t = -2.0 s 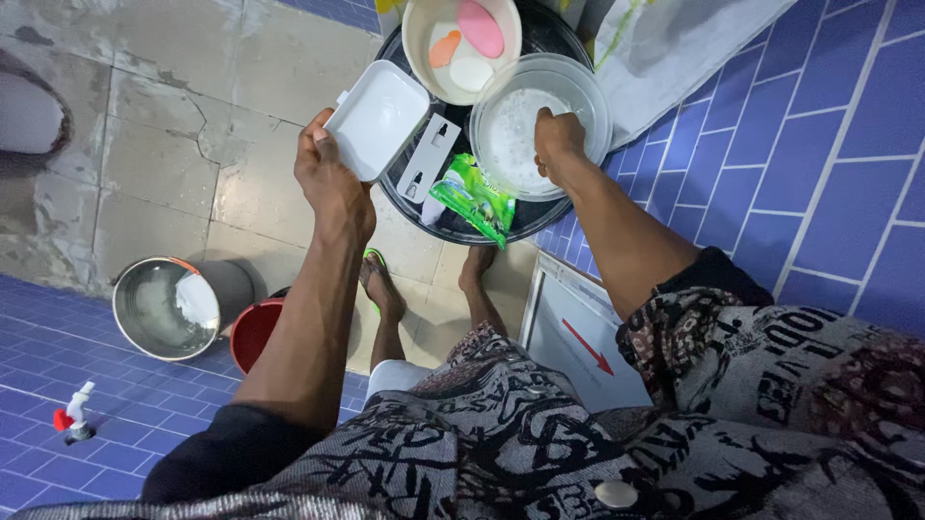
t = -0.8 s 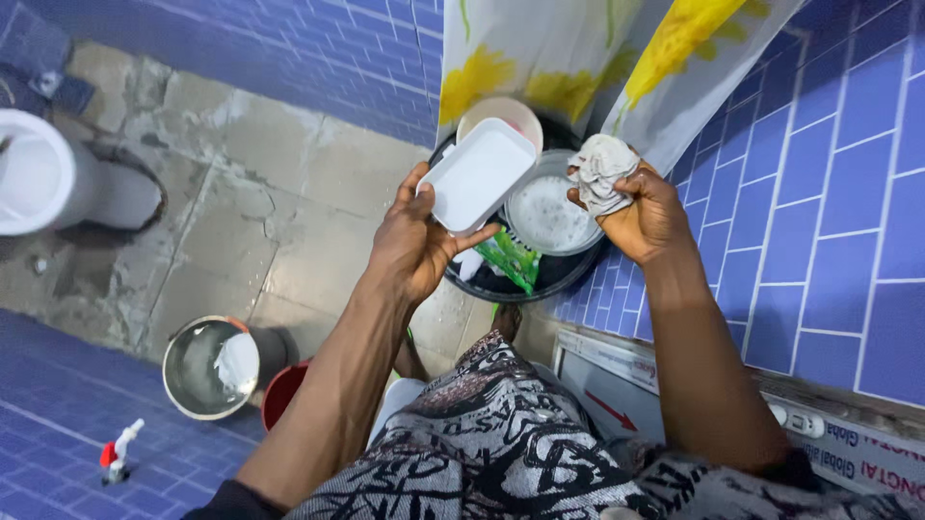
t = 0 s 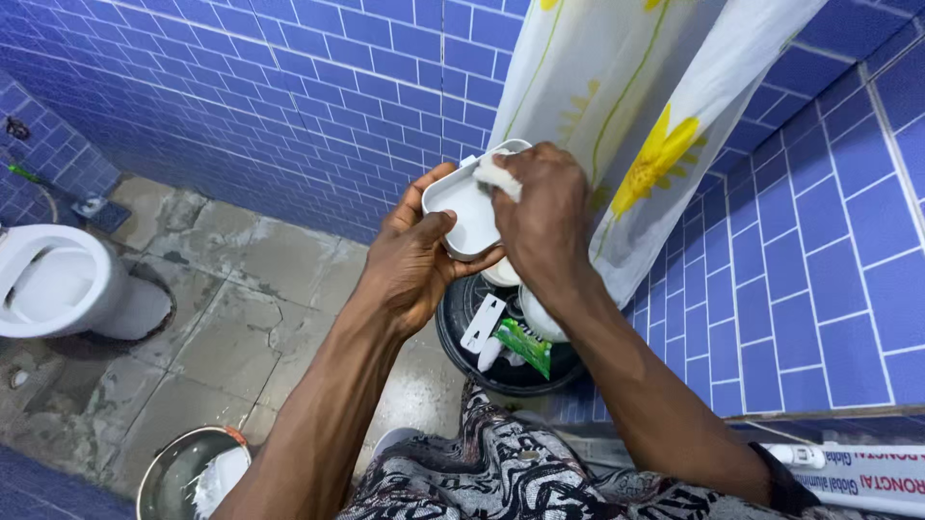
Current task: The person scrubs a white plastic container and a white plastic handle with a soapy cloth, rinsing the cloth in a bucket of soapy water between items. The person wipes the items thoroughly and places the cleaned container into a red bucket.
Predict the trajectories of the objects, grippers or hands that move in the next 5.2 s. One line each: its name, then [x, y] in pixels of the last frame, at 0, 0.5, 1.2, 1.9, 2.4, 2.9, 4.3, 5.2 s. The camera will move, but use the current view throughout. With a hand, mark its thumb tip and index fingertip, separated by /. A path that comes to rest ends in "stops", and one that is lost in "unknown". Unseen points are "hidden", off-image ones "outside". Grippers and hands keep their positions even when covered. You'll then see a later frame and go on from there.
white rectangular plastic container: [471, 202] [484, 202] [499, 179] [507, 179] [515, 181] [496, 197] [491, 209] [519, 201]
white cloth: [499, 178] [495, 174] [453, 199] [483, 189] [488, 195] [479, 231] [495, 209] [505, 204]
left hand: [453, 212]/[455, 169] [449, 181]/[472, 159] [441, 157]/[465, 139] [464, 171]/[479, 146] [477, 174]/[483, 142] [449, 182]/[471, 163] [434, 165]/[481, 161] [453, 140]/[504, 154]
right hand: [497, 189]/[496, 155] [522, 169]/[503, 146] [478, 210]/[453, 194] [489, 218]/[487, 192] [496, 216]/[507, 209] [507, 227]/[469, 222] [536, 206]/[494, 188] [539, 211]/[524, 215]

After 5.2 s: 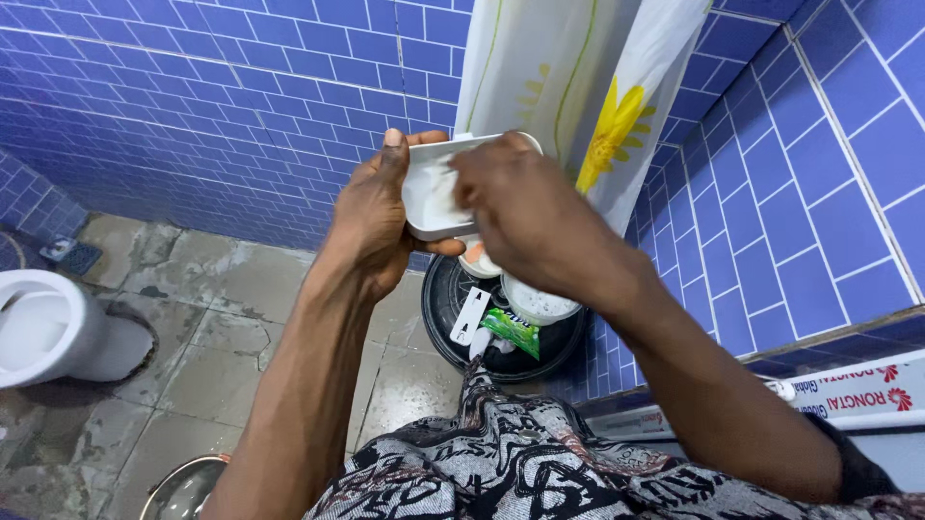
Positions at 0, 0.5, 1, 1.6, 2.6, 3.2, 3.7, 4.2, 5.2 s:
white rectangular plastic container: [462, 185] [464, 169] [446, 186] [448, 210] [443, 207] [444, 193] [459, 198] [499, 214] [426, 285]
white cloth: [447, 188] [470, 163] [465, 201] [472, 235] [494, 237] [456, 204] [469, 217] [497, 232] [521, 323]
left hand: [386, 130]/[444, 142] [397, 130]/[445, 129] [398, 131]/[443, 142] [413, 146]/[455, 167] [390, 156]/[426, 170] [403, 149]/[435, 158] [425, 156]/[449, 162] [463, 184]/[486, 189] [384, 279]/[404, 274]
right hand: [480, 191]/[468, 197] [445, 204]/[466, 162] [478, 249]/[488, 224] [475, 276]/[492, 245] [515, 257]/[478, 219] [493, 236]/[457, 177] [498, 242]/[497, 219] [487, 252]/[480, 237] [529, 326]/[538, 311]

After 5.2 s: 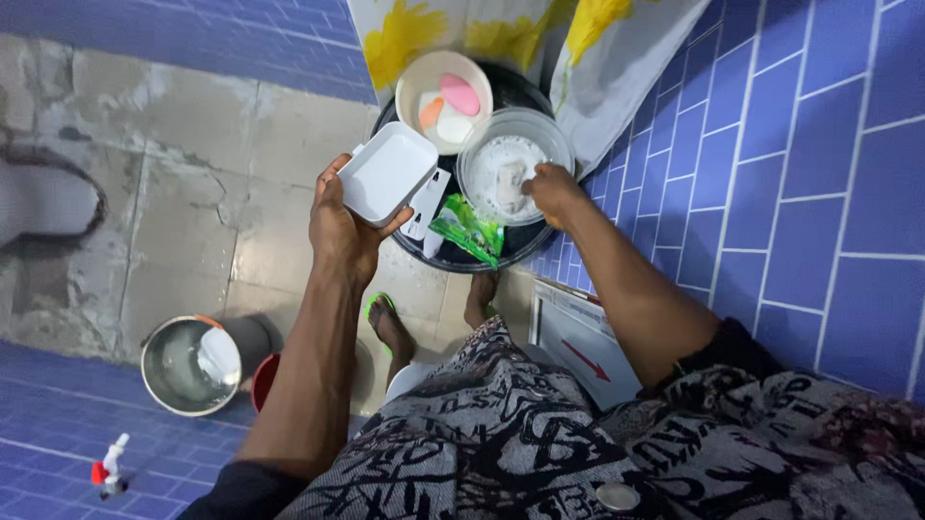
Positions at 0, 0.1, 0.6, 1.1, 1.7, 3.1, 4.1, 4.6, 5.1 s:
white rectangular plastic container: [386, 173] [385, 181] [410, 183] [406, 191] [393, 187] [374, 192] [385, 188] stops
white cloth: [510, 183] [508, 186] hidden hidden hidden [489, 175] hidden hidden hidden
left hand: [325, 173]/[352, 158] [326, 183]/[351, 166] [354, 183]/[374, 171] [355, 191]/[376, 176] [339, 186]/[358, 173] [319, 195]/[339, 183] [329, 190]/[352, 177] stops
right hand: [520, 187]/[530, 166] [537, 197]/[523, 193] [496, 220]/[494, 189] [489, 170]/[494, 176] [485, 197]/[496, 176] [492, 150]/[492, 161] [472, 165]/[468, 160] [478, 134]/[476, 158] [498, 129]/[489, 155]

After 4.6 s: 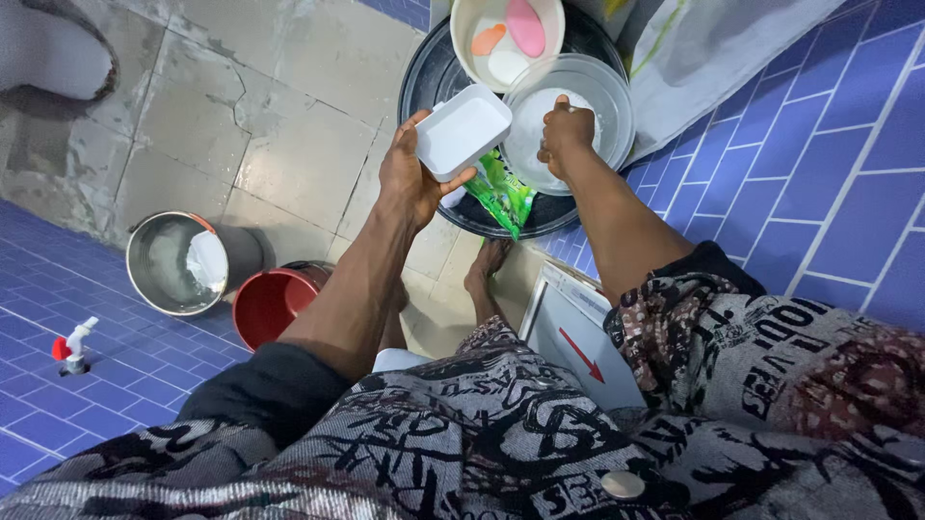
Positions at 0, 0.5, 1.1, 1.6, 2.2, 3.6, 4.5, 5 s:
white rectangular plastic container: [462, 131] [466, 131] [484, 119] [546, 93] [603, 73] [648, 160] [613, 161] [601, 178]
white cloth: hidden hidden [574, 129] [604, 70] [640, 87] [717, 172] [721, 110] [676, 74]
left hand: [408, 124]/[430, 113] [409, 121]/[430, 113] [434, 98]/[453, 91] [503, 90]/[511, 55] [590, 10]/outside [660, 15]/[713, 10] [693, 90]/outside [633, 57]/outside
right hand: [559, 93]/[551, 118] [581, 92]/[565, 118] [565, 140]/[563, 108] [591, 95]/[632, 42] [635, 110]/[679, 64] [754, 182]/[758, 144] [676, 137]/[735, 78] [635, 94]/[726, 57]

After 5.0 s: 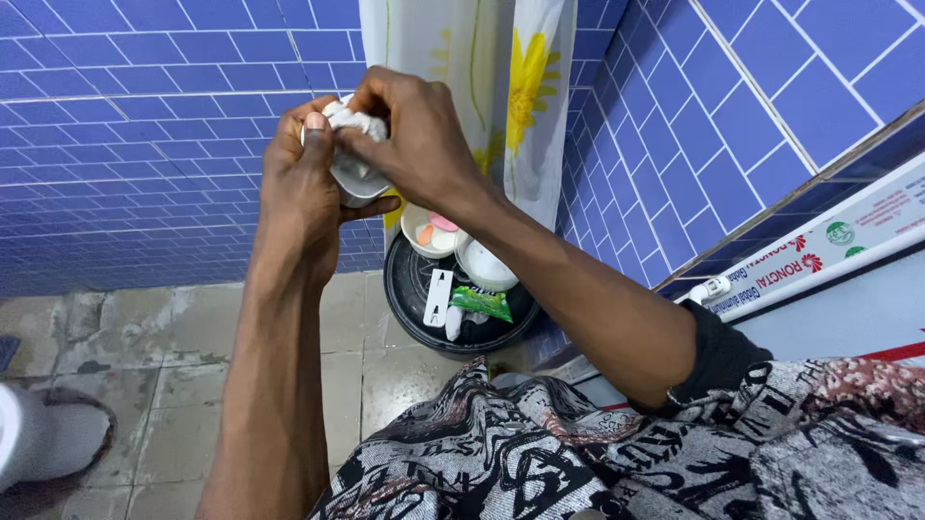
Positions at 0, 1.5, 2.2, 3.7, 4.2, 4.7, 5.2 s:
white rectangular plastic container: [351, 162] [350, 60] [352, 72] [367, 77] [357, 76] [364, 64] [365, 90]
white cloth: [354, 127] [369, 93] [370, 114] [356, 125] [350, 148] [342, 72] [339, 77]
left hand: [316, 116]/[344, 105] [345, 78]/[348, 19] [299, 61]/[317, 34] [234, 25]/[331, 50] [151, 39]/[320, 43] [176, 66]/[322, 29] [199, 70]/[349, 59]
right hand: [347, 136]/[364, 119] [354, 114]/[378, 50] [361, 130]/[370, 88] [347, 149]/[323, 133] [334, 168]/[320, 138] [350, 60]/[329, 53] [314, 72]/[345, 77]

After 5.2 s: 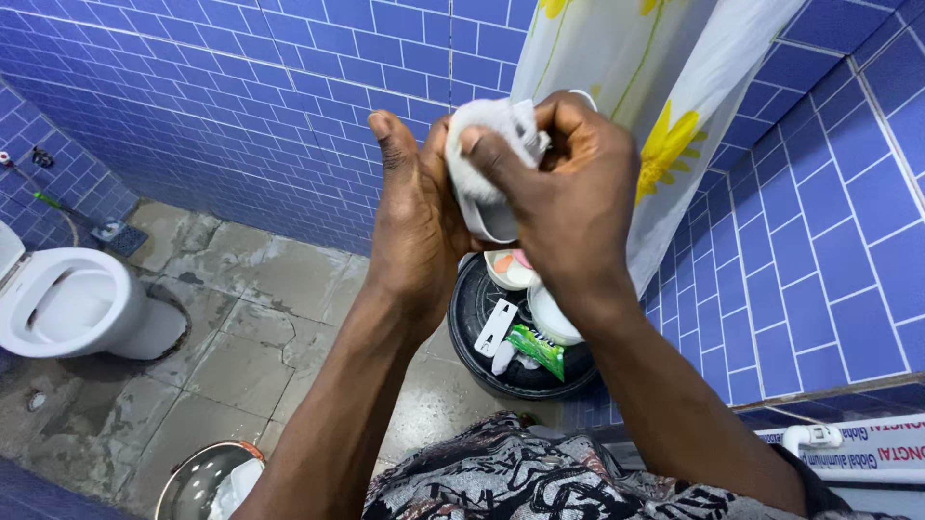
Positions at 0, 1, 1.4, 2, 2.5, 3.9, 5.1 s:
white rectangular plastic container: [513, 166] [516, 153] [529, 156] [506, 176] [490, 159] [484, 162] [481, 188]
white cloth: [491, 144] [466, 192] [478, 155] [490, 223] [475, 217] [619, 108] [485, 213]
left hand: [371, 118]/[504, 126] [328, 126]/[470, 122] [338, 127]/[482, 122] [368, 93]/[479, 136] [401, 111]/[451, 129] [387, 144]/[435, 135] [412, 143]/[458, 149]
right hand: [470, 135]/[496, 145] [464, 209]/[444, 181] [476, 174]/[458, 152] [519, 220]/[485, 231] [504, 218]/[468, 227] [638, 78]/[615, 67] [505, 226]/[480, 211]

